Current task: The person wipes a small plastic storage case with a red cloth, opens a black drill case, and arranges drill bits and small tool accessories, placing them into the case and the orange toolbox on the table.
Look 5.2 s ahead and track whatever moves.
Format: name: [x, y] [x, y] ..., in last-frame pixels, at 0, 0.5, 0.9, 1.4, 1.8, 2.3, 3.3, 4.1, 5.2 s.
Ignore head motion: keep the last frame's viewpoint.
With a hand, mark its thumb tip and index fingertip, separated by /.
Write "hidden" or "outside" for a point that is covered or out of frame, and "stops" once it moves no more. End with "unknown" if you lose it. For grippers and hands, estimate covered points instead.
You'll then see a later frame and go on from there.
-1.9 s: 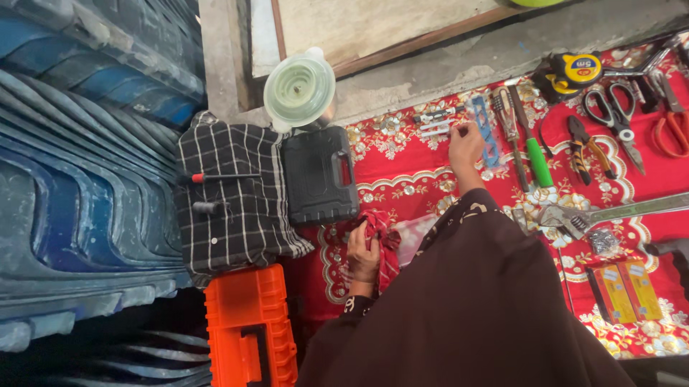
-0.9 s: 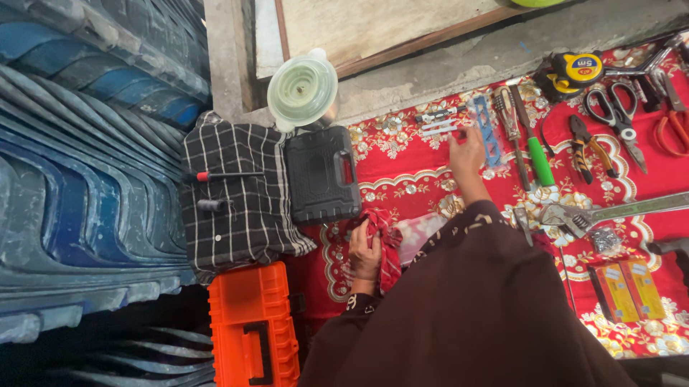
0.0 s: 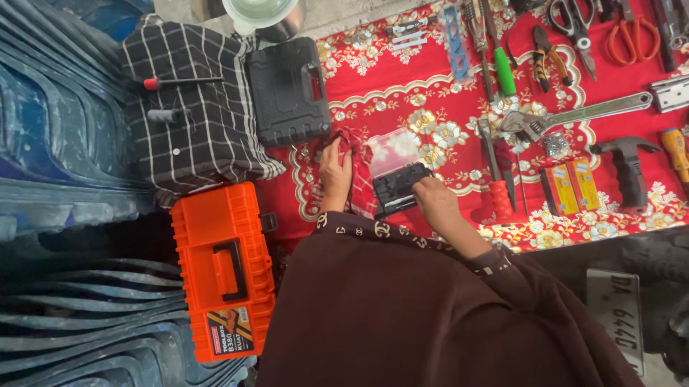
red checked cloth: [356, 170] [358, 178] [361, 183] [369, 177] [363, 181] [362, 171] [353, 153] [357, 155] [361, 168]
small silver precision screwdriver: [401, 201] [399, 206] [400, 165] [381, 183] [376, 182] [406, 116] [405, 46] [411, 47] [411, 47]
left hand: [349, 153]/[339, 138] [348, 166]/[338, 152] [357, 172]/[346, 157] [368, 176]/[357, 159] [358, 166]/[346, 151] [356, 157]/[348, 142] [345, 146]/[337, 128] [349, 147]/[340, 132] [354, 151]/[345, 136]
right hand: [416, 194]/[417, 193] [424, 206]/[413, 197] [410, 183]/[403, 171] [385, 191]/[379, 188] [388, 195]/[376, 179] [421, 127]/[419, 122] [419, 38]/[418, 34] [424, 50]/[426, 39] [423, 206]/[420, 205]

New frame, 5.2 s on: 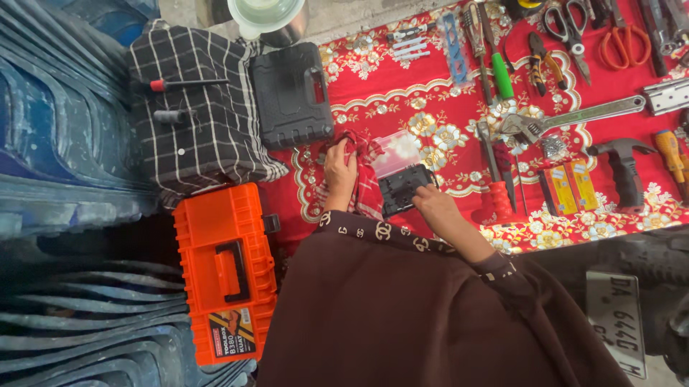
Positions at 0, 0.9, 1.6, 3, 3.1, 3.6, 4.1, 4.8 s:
red checked cloth: [361, 170] [372, 176] [375, 171] [346, 167] [345, 167] [347, 167] [352, 170] [351, 177]
thin silver precision screwdriver: hidden [419, 163] [385, 170] [407, 62] [407, 63] [414, 61] stops
left hand: [353, 154]/[345, 139] [370, 169]/[360, 154] [370, 168]/[362, 152] [335, 157]/[326, 141] [335, 158]/[326, 141] [336, 157]/[327, 140] [340, 159]/[330, 143] [340, 163]/[331, 147]
right hand: [421, 207]/[418, 206] [419, 172]/[414, 167] [383, 186]/[375, 180] [416, 59]/[413, 57] [416, 59]/[412, 57] [421, 73]/[421, 66] [429, 178]/[429, 171] [426, 193]/[428, 189]

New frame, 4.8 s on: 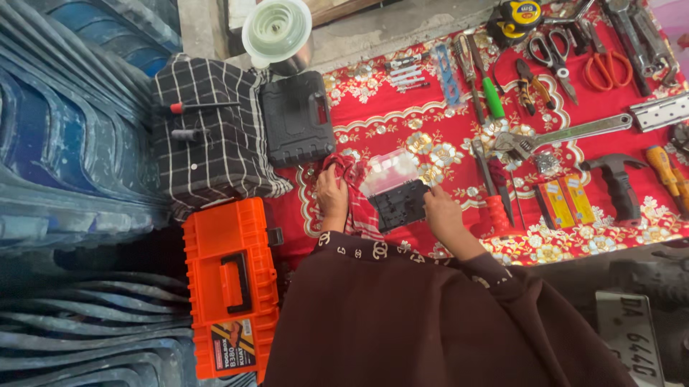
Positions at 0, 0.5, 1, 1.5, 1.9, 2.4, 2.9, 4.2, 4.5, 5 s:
red checked cloth: [353, 191] [355, 193] [354, 193] [354, 192] [359, 191] [383, 195] [367, 188] [360, 169] [362, 175] [374, 186]
tiny metal bit: hidden hidden hidden [429, 189] [416, 170] [390, 176] [424, 116] [426, 49] hidden hidden
left hand: [342, 178]/[334, 164] [342, 179]/[333, 166] [342, 179]/[333, 165] [341, 179]/[332, 165] [349, 173]/[338, 161] [378, 176]/[375, 165] [358, 168]/[351, 157] [356, 162]/[348, 150] [358, 164]/[349, 153] [370, 169]/[363, 157]
right hand: [426, 206]/[428, 201] [427, 201]/[427, 200] [426, 207]/[427, 199] [432, 211]/[429, 203] [426, 169]/[423, 168] [391, 180]/[387, 178] [425, 118]/[427, 114] [429, 58]/[431, 46] [415, 102]/[420, 95] [416, 162]/[415, 162]

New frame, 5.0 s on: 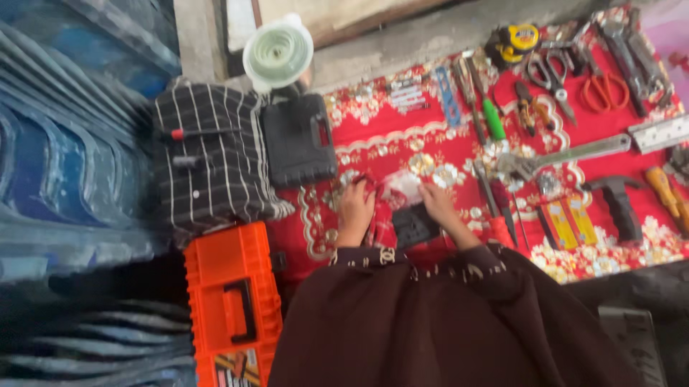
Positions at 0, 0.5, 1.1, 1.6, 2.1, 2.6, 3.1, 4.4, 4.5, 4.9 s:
red checked cloth: [378, 211] [387, 217] [402, 235] [403, 248] [363, 249] [355, 236] [351, 224] stops
thin black tweezers: hidden hidden hidden hidden hidden [413, 227] [421, 142] [419, 119] stops
left hand: [374, 194]/[367, 182] [389, 201]/[394, 193] [407, 234]/[413, 225] [410, 246]/[416, 239] [345, 228]/[336, 217] [339, 220]/[329, 209] stops
right hand: [419, 187]/[418, 186] [422, 192]/[418, 184] [442, 201]/[441, 191] [441, 199]/[440, 191] [438, 219]/[441, 211] [419, 230]/[417, 227] [433, 145]/[431, 143] [427, 178]/[438, 167] [425, 183]/[437, 171] [446, 172]/[437, 186]

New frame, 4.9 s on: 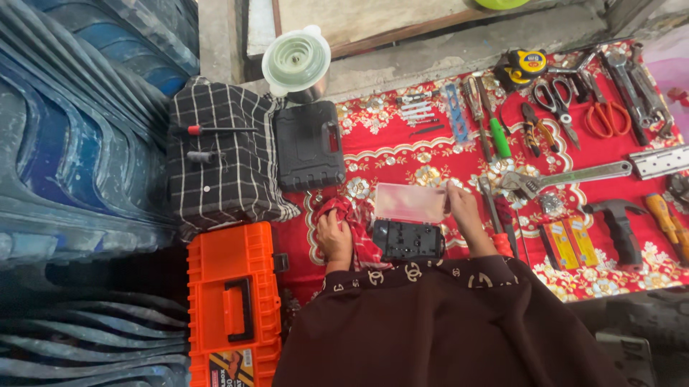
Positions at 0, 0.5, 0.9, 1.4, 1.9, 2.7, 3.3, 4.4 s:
red checked cloth: [353, 228] [355, 233] [353, 232] [341, 244] [341, 243] [379, 241] [371, 234] [310, 251]
small plastic case with clear lid: [409, 221] [406, 243] [399, 239] [417, 215] [418, 213] [409, 232] [398, 224] [336, 221]
left hand: [343, 220]/[335, 208] [344, 221]/[335, 209] [343, 223]/[337, 210] [325, 232]/[317, 220] [325, 231]/[317, 220] [374, 217]/[364, 208] [360, 214]/[355, 203] [317, 244]/[323, 233]
right hand: [451, 184]/[440, 197] [419, 243]/[426, 221] [412, 270]/[400, 218] [412, 238]/[426, 205] [414, 234]/[435, 200] [399, 233]/[408, 213] [389, 223]/[402, 206] [323, 224]/[325, 213]

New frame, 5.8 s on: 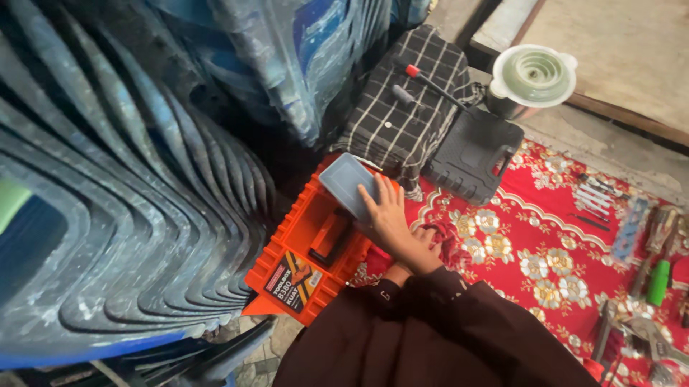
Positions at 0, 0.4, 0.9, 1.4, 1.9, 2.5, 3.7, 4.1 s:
red checked cloth: [435, 241] [431, 242] [435, 238] [437, 245] [464, 264] [490, 252] [454, 260] [445, 259]
small plastic case with clear lid: [352, 187] [361, 171] stops
black drill case: [474, 155] [474, 155] [471, 155] [479, 182] [496, 255] [505, 261] [502, 260] [496, 257]
left hand: [438, 245]/[433, 230] [437, 246]/[432, 232] [436, 245]/[432, 230] [433, 241]/[426, 226] [469, 255]/[467, 240] [520, 256]/[525, 241] [467, 237]/[458, 221] [450, 231]/[437, 217]
right hand: [356, 223]/[360, 185] [416, 189]/[426, 174] [457, 200]/[479, 168] [465, 231]/[486, 200] [467, 303]/[493, 280] [528, 290]/[561, 268] [528, 298]/[549, 284] [492, 309]/[502, 293]

